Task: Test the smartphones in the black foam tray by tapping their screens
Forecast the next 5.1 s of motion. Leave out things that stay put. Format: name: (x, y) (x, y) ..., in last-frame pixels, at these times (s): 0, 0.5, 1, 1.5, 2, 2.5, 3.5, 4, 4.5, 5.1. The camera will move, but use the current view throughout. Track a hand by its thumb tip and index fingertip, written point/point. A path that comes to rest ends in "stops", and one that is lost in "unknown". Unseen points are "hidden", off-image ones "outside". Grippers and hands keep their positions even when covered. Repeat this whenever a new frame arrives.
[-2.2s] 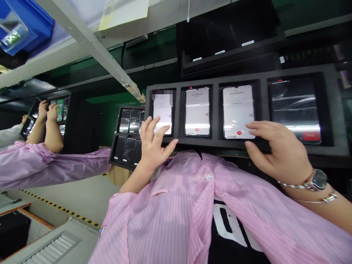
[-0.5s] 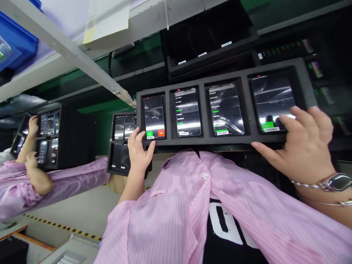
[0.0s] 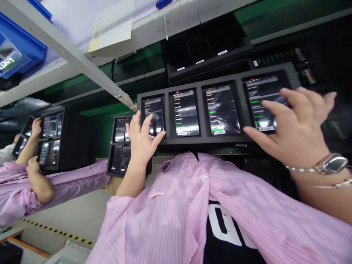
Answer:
left hand: (164, 131)/(151, 114) (184, 127)/(178, 130) (180, 147)/(180, 128) (170, 129)/(153, 106) (187, 145)/(177, 124) (186, 113)/(177, 102) (186, 131)/(178, 118) (156, 135)/(147, 125) (160, 135)/(147, 121) (180, 132)/(169, 116)
right hand: (248, 127)/(262, 98) (238, 135)/(234, 122) (252, 140)/(251, 115) (230, 140)/(232, 117) (232, 138)/(235, 121) (219, 109)/(230, 96) (221, 133)/(218, 121) unknown

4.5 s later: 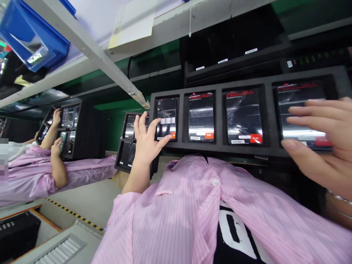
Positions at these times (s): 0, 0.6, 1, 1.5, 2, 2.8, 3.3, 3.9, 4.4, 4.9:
left hand: (171, 136)/(160, 120) (194, 135)/(183, 117) (176, 138)/(172, 133) (173, 137)/(172, 133) (173, 137)/(172, 133) (168, 139)/(157, 123) (188, 138)/(173, 113) (185, 120)/(172, 97) (172, 116)/(166, 110) (176, 121)/(168, 111)

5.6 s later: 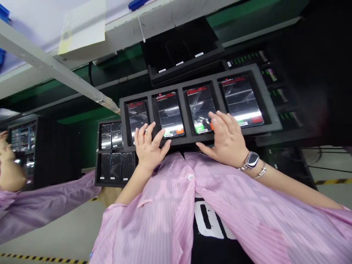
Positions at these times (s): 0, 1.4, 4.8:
left hand: (169, 140)/(164, 130) (169, 138)/(162, 125) (126, 121)/(119, 110)
right hand: (196, 143)/(206, 118) (203, 139)/(202, 125) unknown

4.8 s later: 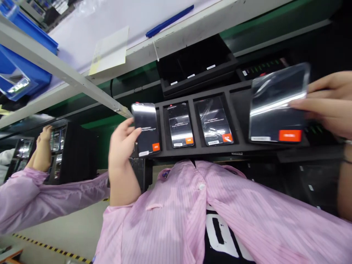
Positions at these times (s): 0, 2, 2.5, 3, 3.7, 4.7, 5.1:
black smartphone: (180, 125) (180, 125) (150, 118) (117, 109) (179, 126) stops
left hand: (141, 130)/(135, 120) (181, 113)/(171, 111) unknown

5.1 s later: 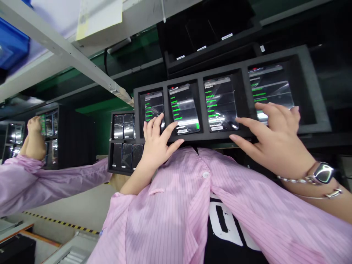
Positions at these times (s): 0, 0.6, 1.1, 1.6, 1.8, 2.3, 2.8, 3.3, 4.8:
black foam tray with four slots: (210, 106) (210, 106) (210, 106) (210, 106) (210, 106) (210, 106) (210, 106) (201, 105) (208, 110)
left hand: (182, 141)/(175, 123) (185, 121)/(176, 103) (181, 121)/(174, 106) (153, 125)/(143, 112) (155, 128)/(148, 117) (161, 68)/(159, 77) (179, 63)/(180, 61) (144, 126)/(134, 116) (149, 138)/(137, 125)
right hand: (233, 137)/(237, 122) (219, 116)/(228, 95) (206, 129)/(213, 105) (257, 123)/(269, 98) (279, 111)/(300, 72) (234, 42)/(249, 59) (239, 28)/(229, 34) (289, 112)/(275, 108) unknown

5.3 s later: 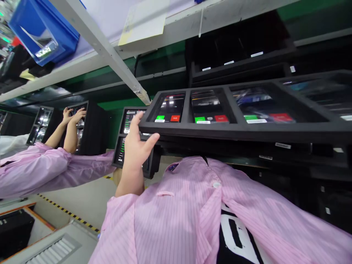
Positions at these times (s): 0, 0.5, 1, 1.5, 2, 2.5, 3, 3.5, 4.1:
black foam tray with four slots: (237, 111) (230, 115) (230, 115) (230, 115) (228, 115) (227, 113) (231, 115) stops
left hand: (157, 136)/(140, 113) (183, 153)/(175, 132) (193, 148)/(189, 130) (193, 148)/(188, 129) (158, 134)/(149, 121) (158, 133)/(149, 116) (166, 139)/(153, 118) (172, 139)/(163, 122) (170, 134)/(164, 120)

